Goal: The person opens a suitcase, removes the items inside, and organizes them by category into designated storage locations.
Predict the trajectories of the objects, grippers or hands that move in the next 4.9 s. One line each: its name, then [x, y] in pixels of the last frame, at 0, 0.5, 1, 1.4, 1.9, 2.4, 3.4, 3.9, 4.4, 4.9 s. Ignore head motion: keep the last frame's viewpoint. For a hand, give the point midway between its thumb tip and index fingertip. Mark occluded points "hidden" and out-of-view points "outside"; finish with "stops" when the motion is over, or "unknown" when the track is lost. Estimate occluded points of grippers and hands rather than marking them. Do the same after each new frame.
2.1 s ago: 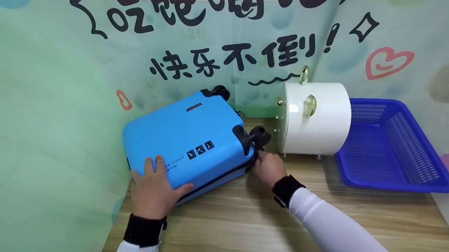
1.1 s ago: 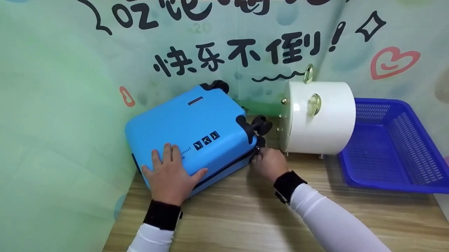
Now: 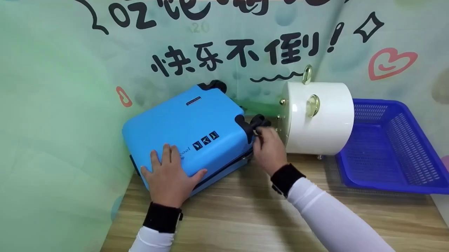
blue hard-shell suitcase: [189, 139] [189, 139] [186, 129] [185, 125] [183, 125] [186, 127] [189, 132] [188, 132] [184, 130] [184, 129]
left hand: [190, 153] [185, 151] [165, 140] [174, 133] [235, 150] [226, 160] [188, 173] [162, 168] unknown
right hand: [253, 131] [254, 124] [244, 141] [232, 153] [251, 123] [251, 104] [250, 137] [234, 157] [228, 164] [250, 148]

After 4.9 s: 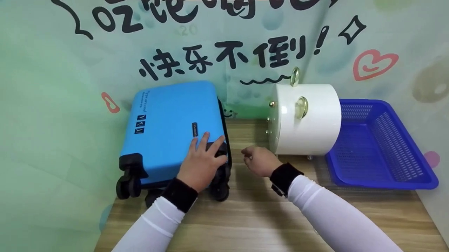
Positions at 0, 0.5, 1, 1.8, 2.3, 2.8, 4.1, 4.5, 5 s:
blue hard-shell suitcase: [174, 133] [175, 132] [172, 132] [165, 129] [166, 129] [163, 129] [162, 129] [158, 127] [155, 124]
left hand: [217, 154] [219, 153] [217, 152] [188, 126] [148, 110] [109, 105] [113, 120] [106, 134] [94, 145]
right hand: [241, 150] [248, 152] [242, 155] [248, 159] [251, 163] stops

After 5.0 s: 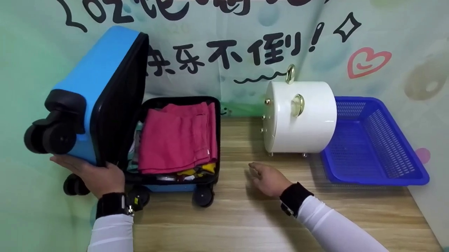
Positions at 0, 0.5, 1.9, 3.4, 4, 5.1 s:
blue hard-shell suitcase: [146, 126] [142, 126] [138, 124] stops
white drawer organizer with gold ears: [300, 116] [300, 116] [300, 116] [298, 116] [296, 116] [269, 123]
left hand: [80, 151] [71, 145] [86, 163] [158, 148] stops
right hand: [251, 166] [252, 168] [263, 158] [300, 92] [302, 102] [295, 101]

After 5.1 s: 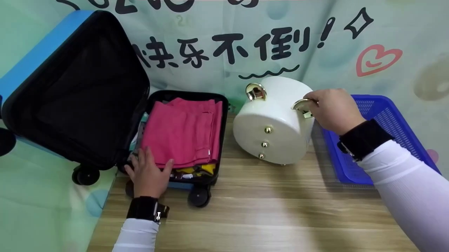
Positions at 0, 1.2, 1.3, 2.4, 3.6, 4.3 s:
white drawer organizer with gold ears: [275, 120] [286, 112] stops
left hand: [158, 148] [156, 148] [155, 147] [167, 153] [184, 166] [188, 173]
right hand: [303, 98] [313, 78] [308, 88] [287, 124] [290, 142] [291, 149]

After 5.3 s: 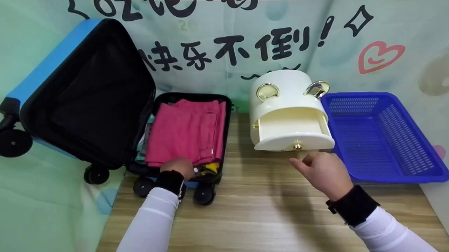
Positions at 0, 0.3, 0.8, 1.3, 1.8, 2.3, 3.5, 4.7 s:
dark red nail polish bottle with white cap: [192, 171] [192, 171] [193, 169] [197, 163] [243, 167] [257, 154] [304, 126] [304, 129]
left hand: [189, 172] [190, 170] [191, 171] [201, 160] [245, 163] [240, 154] [172, 153] unknown
right hand: [294, 160] [292, 163] [292, 166] [274, 166] [249, 164] [262, 150] [309, 119] [306, 118]

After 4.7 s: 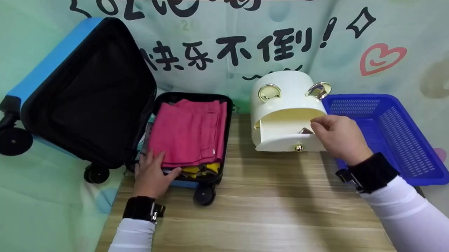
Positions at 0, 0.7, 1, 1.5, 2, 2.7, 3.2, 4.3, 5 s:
right hand: [308, 119] [296, 148] [296, 148] [296, 147] [294, 140] [291, 125] [290, 119] [288, 138] [288, 148]

